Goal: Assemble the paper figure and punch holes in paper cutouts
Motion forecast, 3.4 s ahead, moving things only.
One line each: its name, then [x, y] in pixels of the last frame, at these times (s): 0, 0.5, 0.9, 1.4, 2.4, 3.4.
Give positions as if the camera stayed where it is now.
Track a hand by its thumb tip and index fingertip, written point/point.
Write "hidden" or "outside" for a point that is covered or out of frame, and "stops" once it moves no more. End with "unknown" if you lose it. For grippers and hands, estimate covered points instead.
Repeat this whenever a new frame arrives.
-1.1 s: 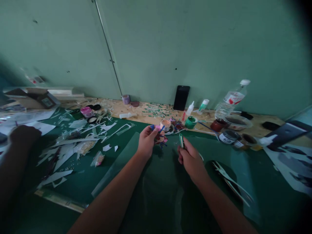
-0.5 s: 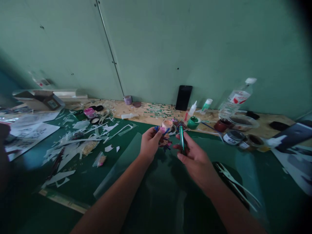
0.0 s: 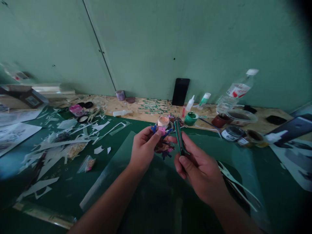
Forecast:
pink and blue paper figure: [161, 131] [161, 131] [161, 132] [166, 135] [168, 138] [168, 138]
green-handled craft tool: [179, 138] [179, 138] [182, 142] [180, 146] [177, 146] [177, 147]
left hand: [163, 131]/[163, 133] [164, 131]/[164, 133] [165, 131]/[164, 132] [169, 134]/[168, 138] [169, 137]/[170, 140] [168, 140]/[170, 138]
right hand: [179, 155]/[180, 131] [178, 158]/[180, 132] [182, 153]/[180, 135] [178, 155]/[182, 162] [179, 154]/[181, 166] [180, 153]/[185, 170]

